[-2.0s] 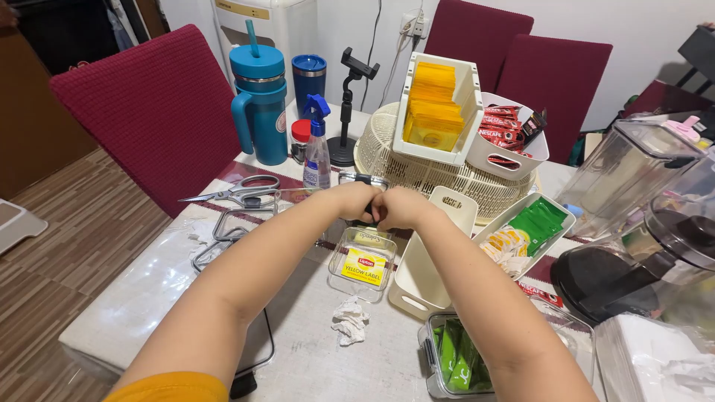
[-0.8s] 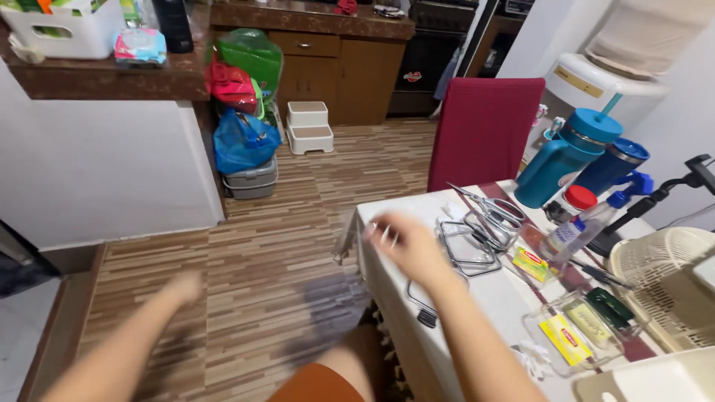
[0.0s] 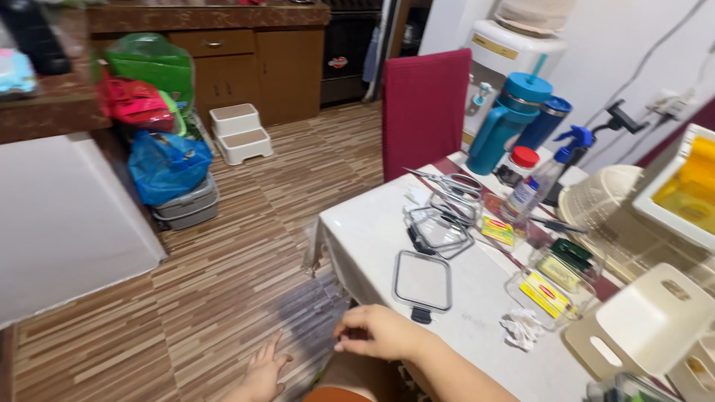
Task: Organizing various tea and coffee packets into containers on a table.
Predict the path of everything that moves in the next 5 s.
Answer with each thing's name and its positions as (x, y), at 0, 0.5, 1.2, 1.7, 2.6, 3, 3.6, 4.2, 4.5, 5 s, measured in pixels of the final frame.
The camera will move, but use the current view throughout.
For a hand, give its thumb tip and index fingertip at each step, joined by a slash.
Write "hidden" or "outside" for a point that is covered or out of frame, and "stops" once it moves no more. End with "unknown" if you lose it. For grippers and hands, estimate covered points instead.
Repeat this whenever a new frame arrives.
pale yellow Splenda label: (559, 274) (559, 274) (549, 259) (564, 242) (546, 265) stops
left hand: (279, 389)/(289, 358) (292, 251)/(284, 235) (381, 213)/(374, 194) (382, 216)/(376, 199) (384, 217)/(379, 204) (383, 212)/(378, 199) (470, 194)/(473, 174) (546, 247)/(549, 229) (571, 251)/(573, 224) (564, 235)/(562, 230)
right hand: (342, 350)/(340, 338) (543, 208)/(543, 205) (550, 253)/(544, 246) (568, 241)/(563, 230) (565, 251)/(565, 244) (564, 248)/(562, 234) (586, 244)/(588, 231) outside outside outside

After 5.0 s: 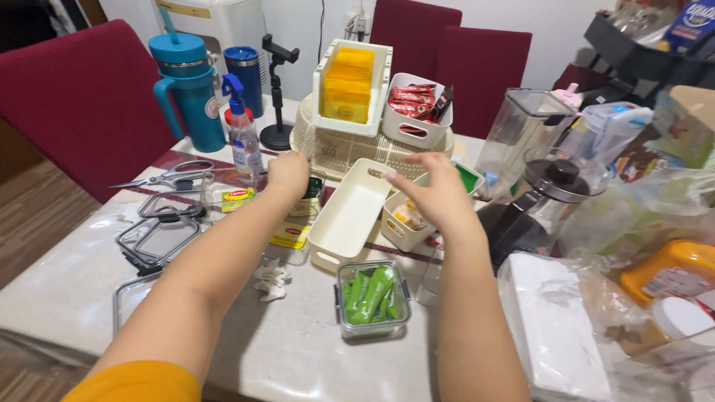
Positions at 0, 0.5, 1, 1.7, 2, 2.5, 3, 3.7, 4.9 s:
clear lid with black clips: (293, 155) (296, 154) (299, 150) (306, 160) (311, 163) (312, 165) (322, 165) (319, 164) (325, 161)
white bin of green and yellow packets: (419, 212) (419, 212) (430, 188) stops
left hand: (299, 166)/(298, 162) (303, 180)/(305, 178) (304, 163)/(292, 144) (328, 178)/(296, 149) (336, 184)/(302, 157) (330, 183)/(301, 151) (335, 185)/(310, 150) (340, 182)/(307, 147) (342, 181)/(312, 142)
right hand: (393, 176)/(410, 159) (386, 194)/(411, 181) (383, 196)/(407, 184) (382, 197)/(406, 183) (382, 198)/(406, 186) (379, 181)/(413, 158) stops

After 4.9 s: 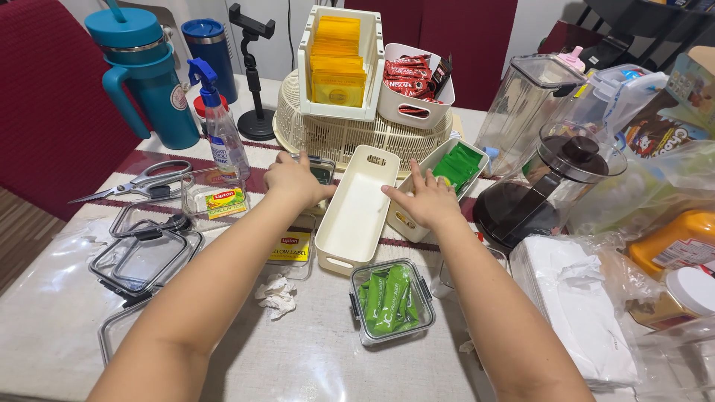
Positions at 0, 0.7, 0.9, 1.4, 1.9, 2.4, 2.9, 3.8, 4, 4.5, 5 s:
left hand: (339, 192)/(298, 150) (299, 213)/(324, 153) (299, 214)/(324, 152) (308, 215)/(320, 151) (316, 181)/(322, 154) (315, 206)/(323, 173) (295, 206)/(317, 182) (301, 202)/(319, 180) (308, 200)/(312, 181) (304, 214)/(316, 145) (311, 207)/(310, 152)

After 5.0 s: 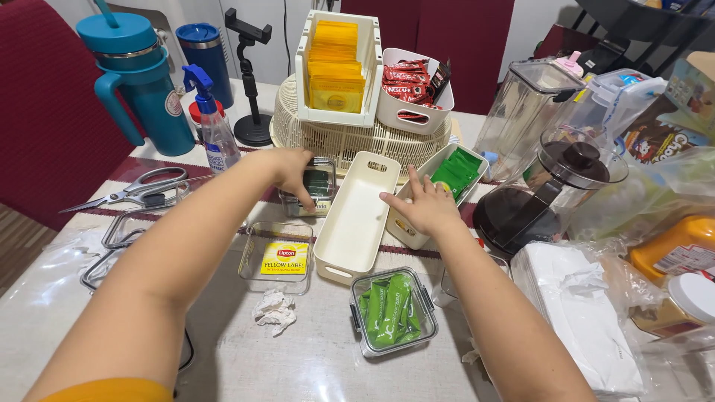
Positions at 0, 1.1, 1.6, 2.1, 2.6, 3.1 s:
left hand: (309, 214)/(307, 158) (316, 194)/(313, 150) (275, 162)/(283, 159) (312, 195)/(305, 148) (305, 214)/(306, 159) (306, 204)/(311, 144)
right hand: (382, 199)/(413, 165) (382, 199)/(412, 166) (387, 184)/(417, 154) (364, 183)/(376, 155) (373, 195)/(392, 170) (378, 186)/(393, 164)

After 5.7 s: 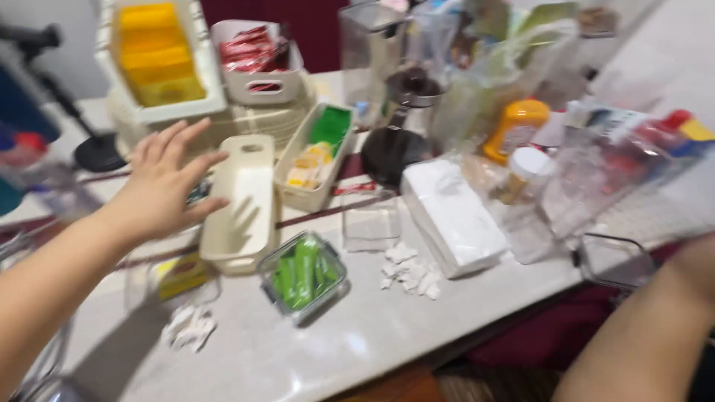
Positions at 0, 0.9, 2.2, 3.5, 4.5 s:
clear lidded container of green packets: (304, 276) (304, 276) (295, 299) (86, 158) (108, 185)
clear container of dark green packets: (197, 195) (197, 195) (197, 195) (163, 200) (165, 236)
left hand: (224, 209)/(225, 161) (223, 222)/(227, 182) (302, 332)/(280, 264) (126, 195)/(74, 120) (149, 210)/(121, 146)

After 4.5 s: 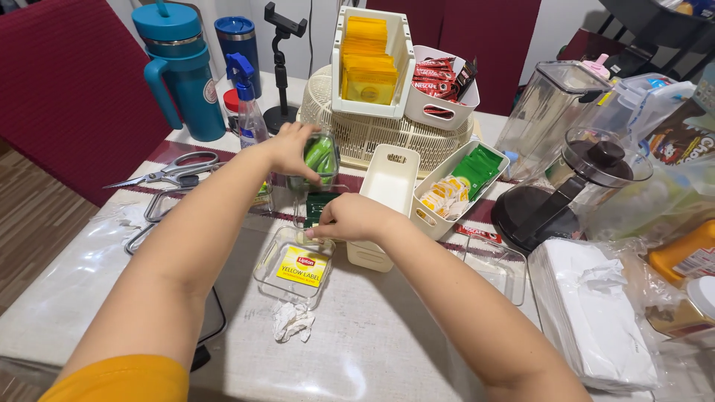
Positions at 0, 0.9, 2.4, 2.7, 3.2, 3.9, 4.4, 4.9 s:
clear lidded container of green packets: (315, 160) (308, 173) stops
clear square container: (294, 266) (294, 266) (273, 271) (259, 260) (265, 253) (274, 262) (322, 280) (357, 302)
Lipton Yellow Label card: (303, 266) (303, 266) (303, 266) (303, 266) (274, 266) (268, 277) hidden hidden
left hand: (315, 185)/(318, 126) (320, 204)/(323, 192) (252, 245)/(235, 263) (249, 248)/(236, 231) (268, 278)/(272, 250) (263, 270)/(271, 252) (254, 240)/(261, 232) (380, 250)/(376, 238)
right hand: (309, 239)/(331, 235) (430, 152)/(435, 151) (344, 247)/(353, 237) (338, 254)/(346, 247) (280, 314)/(274, 289) (299, 303)/(295, 293) (350, 320)/(348, 311) (392, 341)/(387, 331)

